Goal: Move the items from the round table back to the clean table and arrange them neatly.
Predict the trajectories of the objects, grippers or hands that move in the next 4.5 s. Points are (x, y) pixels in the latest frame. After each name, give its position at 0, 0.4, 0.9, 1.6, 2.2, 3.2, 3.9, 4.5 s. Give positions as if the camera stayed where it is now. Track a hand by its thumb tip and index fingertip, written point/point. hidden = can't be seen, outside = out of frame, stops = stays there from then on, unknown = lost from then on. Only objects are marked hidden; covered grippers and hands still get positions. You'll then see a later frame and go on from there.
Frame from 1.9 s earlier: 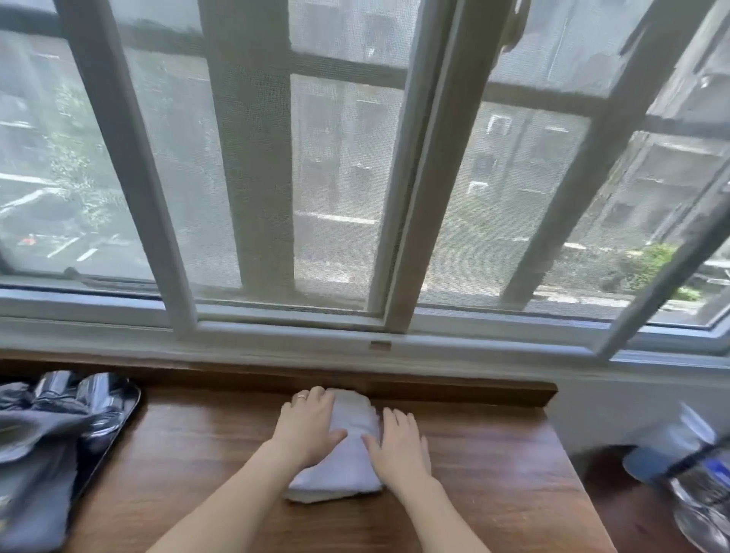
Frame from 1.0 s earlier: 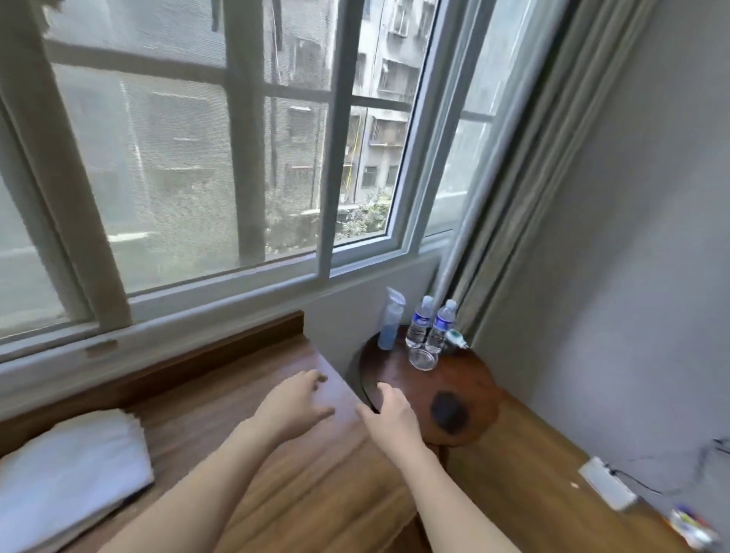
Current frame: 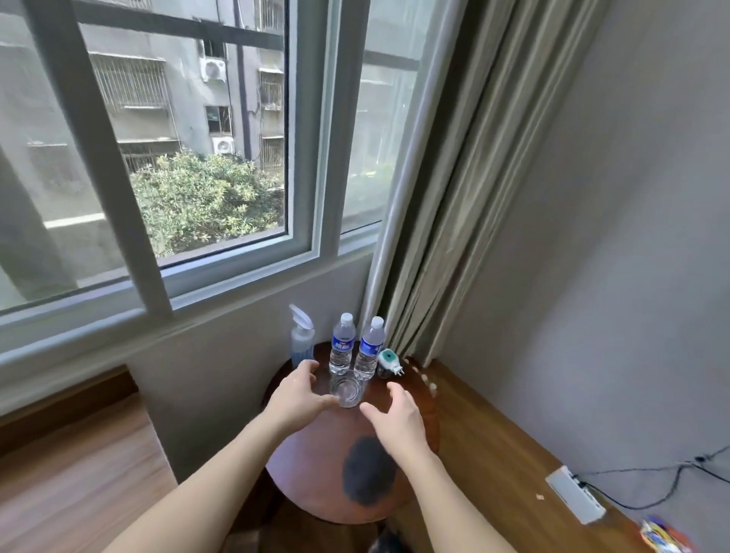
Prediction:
clear glass ashtray: (347, 390) (347, 390) (347, 390) (347, 387) (336, 378) outside hidden hidden
white and teal plug-in mosquito repeller: (389, 360) (389, 360) (389, 360) (387, 358) (381, 360) (6, 513) outside hidden
left hand: (338, 398)/(318, 363) (361, 348)/(344, 324) (361, 340)/(348, 325) (371, 397)/(334, 365) (352, 382)/(324, 359) outside unknown
right hand: (363, 400)/(391, 379) (374, 355)/(394, 338) (375, 349)/(390, 329) (382, 362)/(391, 345) (376, 365)/(386, 345) outside/(18, 461) outside unknown

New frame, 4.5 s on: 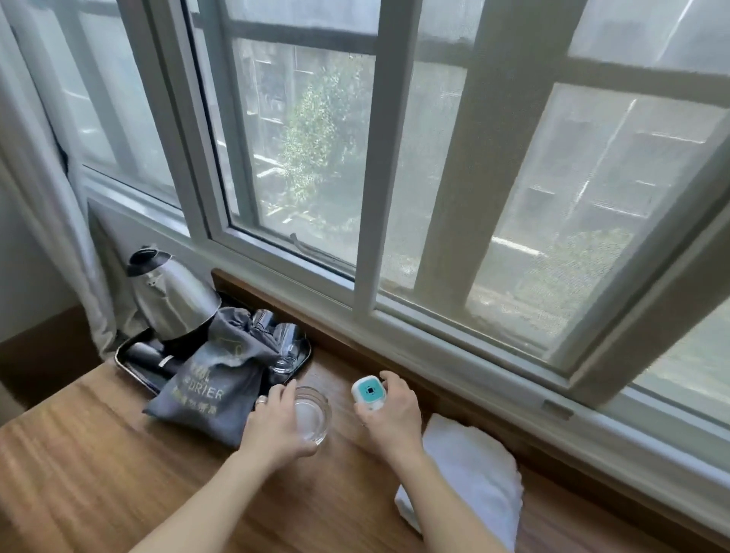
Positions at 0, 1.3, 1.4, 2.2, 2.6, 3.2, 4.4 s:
clear glass ashtray: (302, 416) (305, 384) (305, 385) (305, 385) (304, 386) (304, 385) (292, 396)
white and teal plug-in mosquito repeller: (370, 391) (326, 342) (324, 341) (322, 342) (325, 346) (324, 340) (316, 341)
left hand: (322, 439)/(292, 376) (317, 401)/(301, 358) (317, 402)/(302, 358) (324, 415)/(306, 368) (321, 412)/(303, 363) (323, 409)/(301, 362) (340, 390)/(348, 355)
right hand: (358, 398)/(382, 367) (323, 354)/(335, 334) (324, 353)/(334, 334) (317, 355)/(334, 338) (312, 350)/(334, 335) (309, 342)/(337, 334) (350, 373)/(378, 351)

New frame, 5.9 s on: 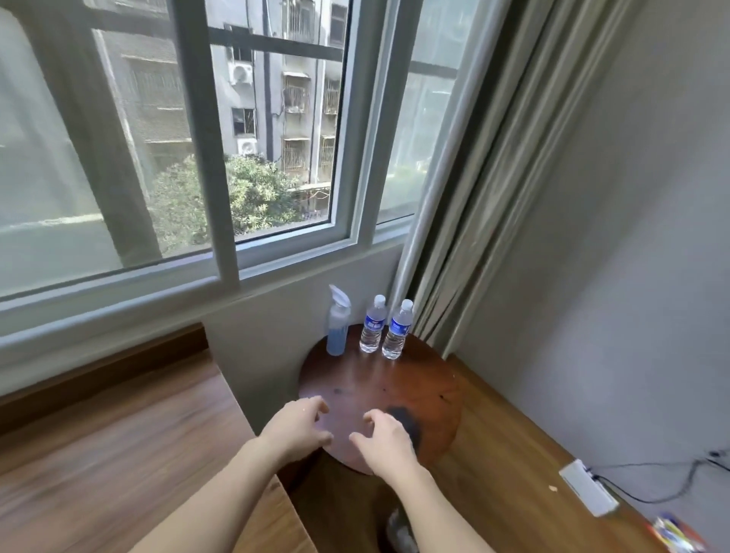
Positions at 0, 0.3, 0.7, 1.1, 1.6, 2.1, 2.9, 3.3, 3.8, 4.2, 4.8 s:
water bottle with blue label: (373, 324) (373, 324) (373, 324) (373, 324) (376, 323) (382, 322) (323, 305) (160, 366) outside outside outside
water bottle with blue label: (398, 330) (398, 330) (398, 330) (398, 330) (399, 330) (401, 330) (351, 310) (217, 360) outside outside outside
left hand: (334, 435)/(329, 408) (355, 401)/(350, 374) (386, 353)/(372, 331) (398, 319)/(388, 305) (389, 319)/(373, 302) (391, 313)/(386, 302) (342, 291)/(325, 276) (175, 349)/(148, 326) outside outside outside
right hand: (352, 432)/(363, 416) (371, 405)/(382, 392) (396, 359)/(405, 351) (402, 331)/(417, 319) (396, 324)/(406, 313) (398, 323)/(408, 314) (340, 299)/(355, 288) (191, 354)/(219, 330) outside outside outside

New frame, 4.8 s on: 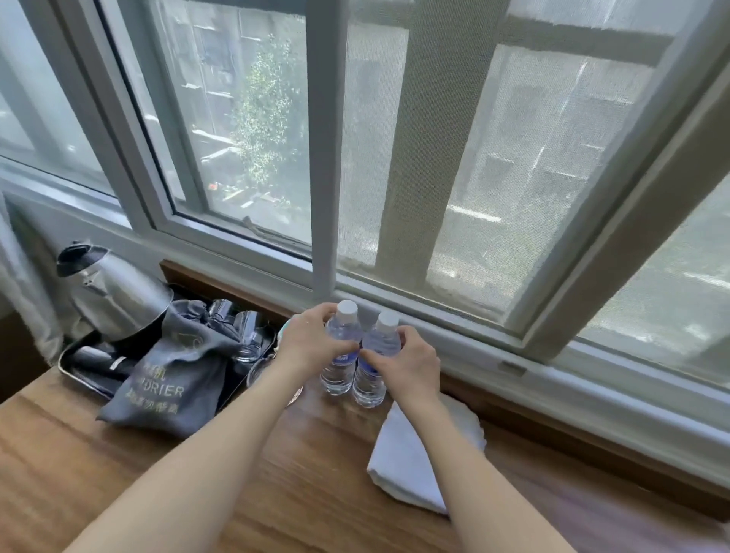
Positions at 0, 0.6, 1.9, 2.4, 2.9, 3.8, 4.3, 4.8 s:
water bottle with blue label: (341, 349) (336, 338) (332, 340) stops
water bottle with blue label: (376, 360) (367, 350) (365, 354) (366, 353) (363, 353) stops
left hand: (358, 343)/(347, 312) (354, 334)/(343, 302) (343, 325)/(344, 299) (343, 324)/(341, 297) (341, 328)/(341, 300) (340, 329)/(340, 300) (337, 336)/(337, 300) (335, 335)/(339, 297)
right hand: (359, 349)/(388, 340) (353, 339)/(382, 330) (359, 340)/(383, 326) (358, 345)/(380, 323) (364, 344)/(378, 322) (373, 342)/(387, 313) (356, 349)/(380, 315) (355, 345)/(379, 322)

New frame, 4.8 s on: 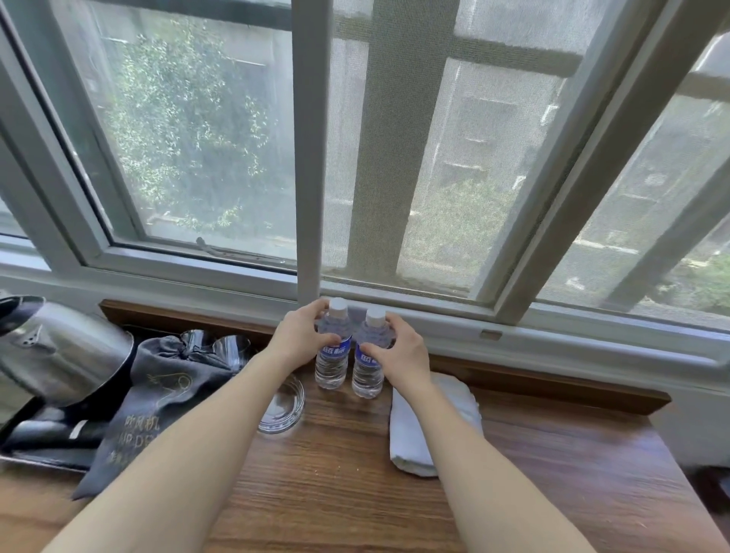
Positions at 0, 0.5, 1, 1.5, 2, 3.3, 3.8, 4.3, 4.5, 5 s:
left hand: (340, 338)/(334, 302) (340, 340)/(335, 301) (340, 338)/(336, 301) (337, 339)/(333, 300) (329, 339)/(319, 290) (323, 281)/(297, 208) (271, 274)/(244, 195) (242, 272)/(220, 189) (233, 277)/(208, 195) (212, 338)/(194, 267)
right hand: (361, 344)/(376, 318) (365, 344)/(378, 318) (362, 344)/(379, 316) (363, 347)/(381, 314) (371, 328)/(393, 306) (371, 277)/(390, 225) (324, 273)/(349, 222) (314, 278)/(343, 224) (308, 287)/(338, 234) (272, 334)/(302, 283)

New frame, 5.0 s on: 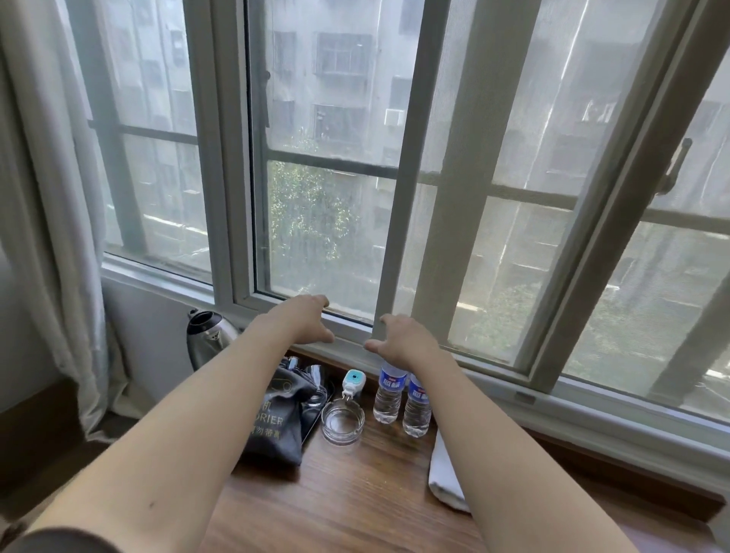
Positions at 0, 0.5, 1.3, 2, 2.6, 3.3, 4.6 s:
gray drawstring hair dryer bag: (277, 418) (277, 418) (277, 418) (277, 418) (277, 418) (277, 418) (263, 422)
left hand: (332, 337)/(326, 300) (301, 346)/(301, 320) (294, 354)/(293, 358) (296, 378)/(276, 362) (296, 372)/(291, 360) (298, 374)/(298, 354) (270, 371)/(278, 361)
right hand: (364, 341)/(382, 318) (330, 345)/(349, 329) (314, 372)/(326, 369) (303, 383)/(331, 373) (302, 379)/(320, 379) (300, 376)/(316, 364) (304, 379)/(312, 381)

